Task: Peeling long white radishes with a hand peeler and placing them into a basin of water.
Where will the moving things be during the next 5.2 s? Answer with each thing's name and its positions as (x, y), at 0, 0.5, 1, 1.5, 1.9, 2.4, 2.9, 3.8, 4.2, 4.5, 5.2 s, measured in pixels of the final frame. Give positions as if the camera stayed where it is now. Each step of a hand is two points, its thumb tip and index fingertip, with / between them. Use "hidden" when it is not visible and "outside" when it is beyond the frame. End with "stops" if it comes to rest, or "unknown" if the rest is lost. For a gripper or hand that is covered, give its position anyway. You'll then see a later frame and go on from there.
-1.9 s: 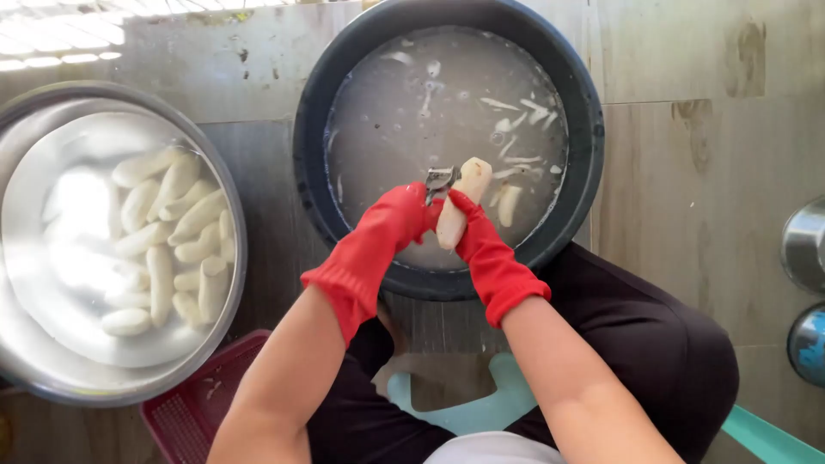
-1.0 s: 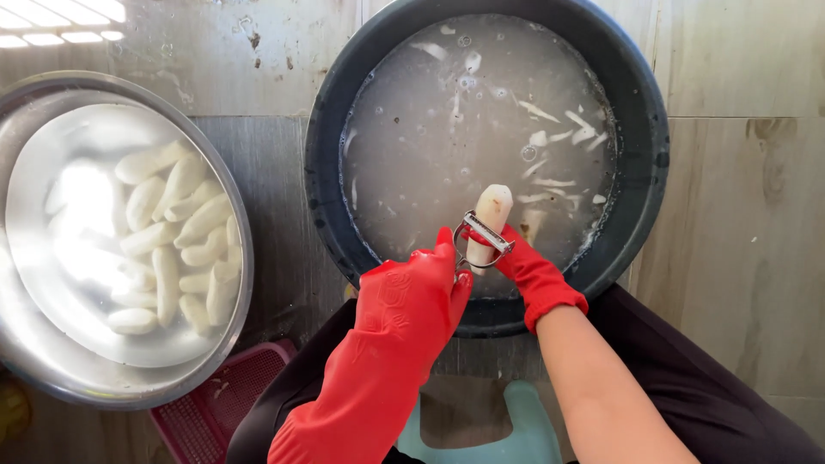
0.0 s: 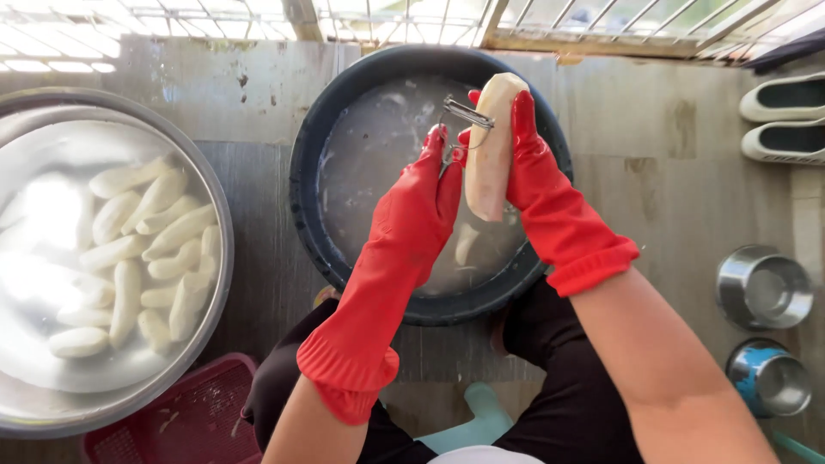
metal hand peeler: (463, 126) (508, 158) (499, 149) (494, 210) (513, 142) (505, 190) (525, 133) (500, 142) (537, 137) (507, 190) (458, 165)
long white radish: (494, 146) (529, 142) (542, 134) (571, 124) (539, 136) (560, 122) (539, 142) (544, 132) (546, 136) (534, 170) hidden
left hand: (456, 170)/(439, 129) (485, 197)/(479, 156) (475, 184)/(478, 152) (470, 223)/(472, 200) (487, 180)/(488, 150) (482, 215)/(482, 192) (494, 175)/(504, 147) (530, 203)/(498, 165) (511, 178)/(506, 139) (491, 214)/(492, 190) (454, 201)/(439, 170)
right hand: (519, 98)/(472, 96) (476, 200)/(488, 178) (570, 119)/(532, 85) (637, 86)/(571, 65) (586, 95)/(529, 81) (597, 99)/(552, 98) (574, 94)/(513, 70) (609, 100)/(539, 67) (586, 102)/(526, 105) (610, 86)/(596, 66) (538, 136)/(535, 141)

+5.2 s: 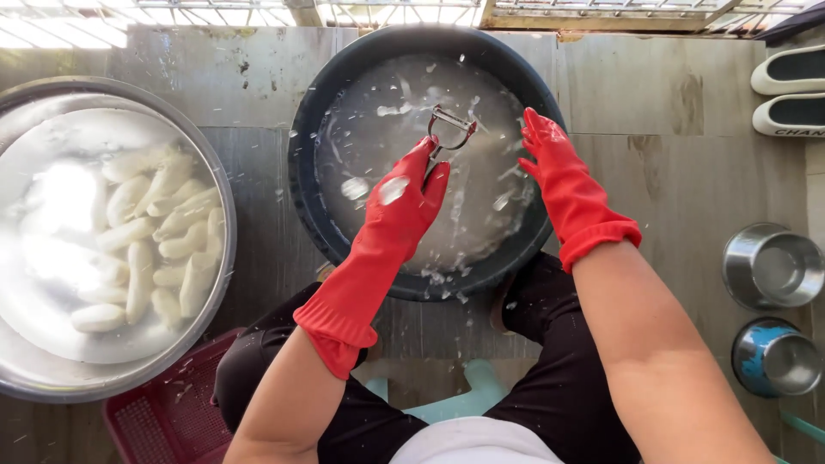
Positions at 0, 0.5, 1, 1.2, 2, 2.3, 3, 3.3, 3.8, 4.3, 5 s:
metal hand peeler: (449, 133) (438, 120) (438, 143) (432, 151) (421, 149) (440, 126) (484, 119) (472, 155) (473, 178) (494, 109) (505, 125)
long white radish: hidden hidden hidden hidden (452, 195) (469, 139) (515, 108) (545, 90) (548, 86) (521, 99) (537, 91)
left hand: (445, 168)/(431, 138) (436, 162)/(420, 127) (422, 182)/(412, 144) (414, 186)/(407, 149) (407, 184)/(396, 151) (432, 162)/(421, 138) (469, 165)/(466, 134) (461, 192)/(457, 182) (458, 199)/(455, 188) (477, 154)/(476, 128) (476, 167)/(480, 149)
right hand: (533, 107)/(532, 114) (520, 141)/(535, 142) (475, 157)/(483, 143) (462, 167)/(476, 144) (441, 201)/(440, 195) (493, 127)/(444, 147) (526, 89)/(473, 86) (550, 66)/(495, 64) (566, 60)/(512, 56) (553, 71)/(505, 65) (585, 64)/(537, 57)

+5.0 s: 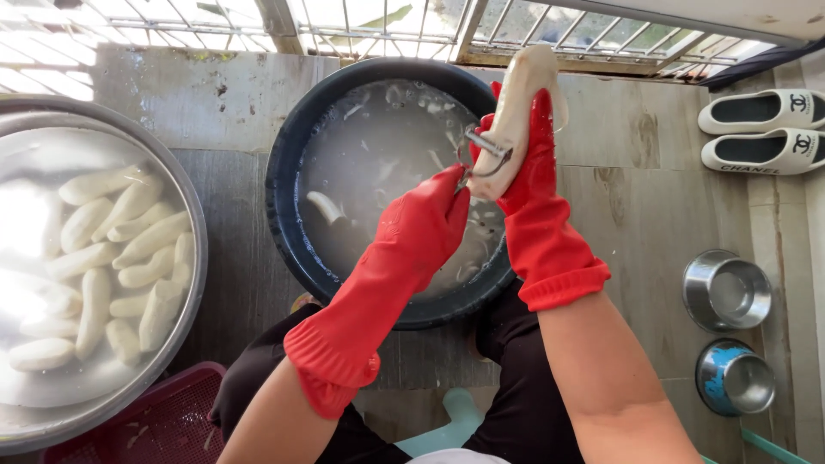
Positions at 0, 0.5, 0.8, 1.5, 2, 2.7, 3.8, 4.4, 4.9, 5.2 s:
metal hand peeler: (485, 155) (487, 171) (472, 173) (490, 178) (483, 194) (468, 199) (438, 168) (434, 168) (478, 175) (448, 193)
long white radish: (513, 124) (523, 119) (543, 121) (526, 123) (524, 132) (518, 129) (532, 118) (521, 137) (514, 142) (532, 133)
left hand: (458, 193)/(461, 176) (461, 208)/(463, 190) (449, 207)/(450, 189) (455, 210)/(461, 185) (440, 220)/(450, 199) (425, 213)/(441, 198) (449, 160)/(457, 161) (463, 174)/(454, 176) (457, 199)/(450, 188) (428, 219)/(422, 200)
right hand: (557, 101)/(512, 92) (556, 101)/(522, 93) (578, 104)/(541, 99) (558, 109)/(526, 102) (556, 106)/(521, 123) (538, 98)/(503, 119) (565, 118)/(529, 87) (574, 109)/(513, 94) (532, 122)/(510, 82) (562, 104)/(539, 72)

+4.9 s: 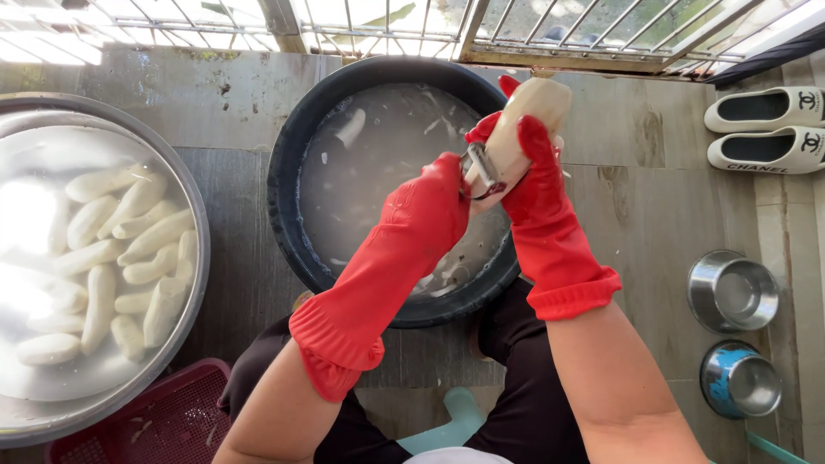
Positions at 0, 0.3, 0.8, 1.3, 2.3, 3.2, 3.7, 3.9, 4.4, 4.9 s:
metal hand peeler: (480, 174) (449, 191) (469, 185) (484, 156) (465, 161) (433, 195) (446, 172) (457, 165) (474, 154) (468, 204)
long white radish: (516, 140) (533, 132) (524, 134) (502, 137) (489, 143) (520, 135) (517, 138) (504, 142) (518, 145) (514, 146)
left hand: (458, 198)/(451, 187) (428, 217)/(423, 198) (427, 218)/(431, 193) (465, 183)/(455, 186) (442, 190)/(436, 187) (402, 233)/(401, 214) (448, 195)/(435, 192) (493, 190)/(466, 187) (468, 177)/(449, 182) (441, 207)/(439, 197)
right hand: (533, 121)/(512, 80) (564, 102)/(542, 71) (555, 108)/(537, 82) (529, 108)/(491, 98) (512, 127)/(490, 114) (563, 101)/(547, 93) (577, 135)/(537, 99) (552, 119)/(505, 101) (550, 109)/(503, 110) (535, 122)/(498, 116)

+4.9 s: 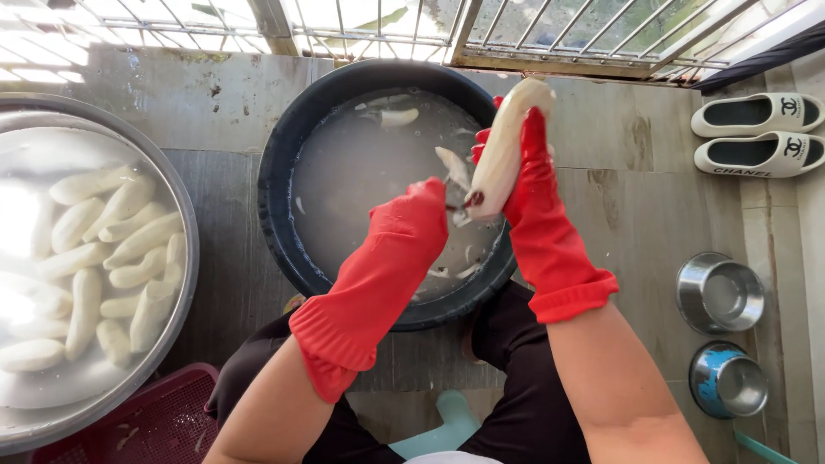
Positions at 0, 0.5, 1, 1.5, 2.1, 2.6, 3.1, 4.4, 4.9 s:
metal hand peeler: (463, 205) (478, 146) (455, 150) (440, 223) (465, 148) (489, 160) (483, 135) (441, 207) (472, 136)
long white radish: (508, 147) (495, 152) (498, 151) (522, 138) (504, 156) (507, 156) (493, 152) (510, 147) (496, 154)
left hand: (436, 208)/(434, 197) (455, 187)/(450, 168) (436, 180)/(433, 167) (410, 250)/(417, 229) (457, 171)/(451, 173) (472, 188)/(459, 193) (473, 176)/(461, 179) (400, 251)/(415, 243) (444, 165)/(446, 186)
right hand: (528, 122)/(491, 117) (523, 136)/(498, 120) (536, 115)/(501, 105) (562, 128)/(531, 99) (520, 123)/(492, 119) (540, 128)/(499, 121) (463, 211)/(486, 205) (534, 114)/(513, 122) (525, 129)/(492, 121)

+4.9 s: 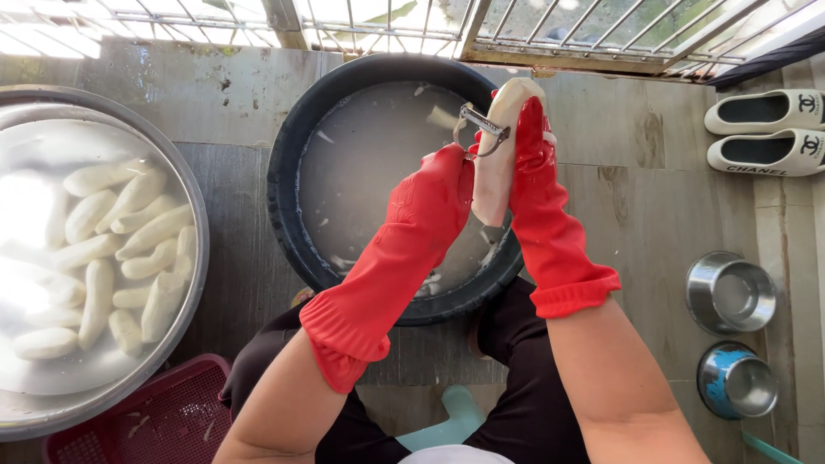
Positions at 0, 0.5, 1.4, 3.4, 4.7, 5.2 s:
metal hand peeler: (478, 133) (440, 195) (451, 201) (480, 183) (479, 163) (410, 206)
long white radish: (501, 151) (516, 145) (525, 146) (521, 150) (505, 148) (536, 145)
left hand: (449, 162)/(451, 184) (425, 202)/(412, 218) (421, 212)/(424, 227) (451, 206)/(440, 222) (439, 213)/(446, 194) (378, 255)/(388, 225)
right hand: (532, 125)/(498, 117) (569, 102)/(518, 100) (534, 109)/(518, 123) (571, 117)/(533, 107) (554, 146)/(548, 138) (601, 95)/(585, 110)

